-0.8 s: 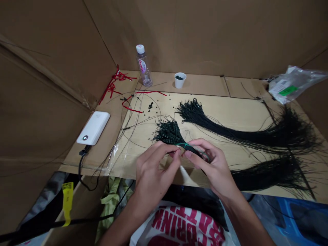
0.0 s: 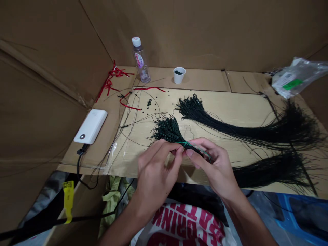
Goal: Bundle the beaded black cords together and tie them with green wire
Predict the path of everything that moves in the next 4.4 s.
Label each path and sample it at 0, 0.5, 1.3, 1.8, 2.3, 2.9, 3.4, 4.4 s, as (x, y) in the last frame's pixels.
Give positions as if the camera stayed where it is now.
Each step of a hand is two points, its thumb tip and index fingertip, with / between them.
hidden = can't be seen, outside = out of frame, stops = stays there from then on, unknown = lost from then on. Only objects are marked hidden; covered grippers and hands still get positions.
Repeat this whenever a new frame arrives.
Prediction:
bundle of beaded black cords: (195, 150) (196, 154) (199, 153) (199, 154) (198, 155) (197, 155) (194, 153) (204, 159)
left hand: (181, 151)/(183, 151) (179, 150)/(183, 153) (180, 150)/(183, 150) (180, 153)/(180, 149) (177, 152)/(182, 152) (177, 152)/(182, 152) (179, 153)/(183, 153) (194, 163)/(199, 155)
right hand: (187, 150)/(187, 147) (186, 152)/(187, 151) (186, 151)/(188, 149) (187, 151)/(188, 149) (186, 153)/(186, 151) (188, 153)/(187, 152) (189, 153)/(185, 152) (202, 149)/(194, 143)

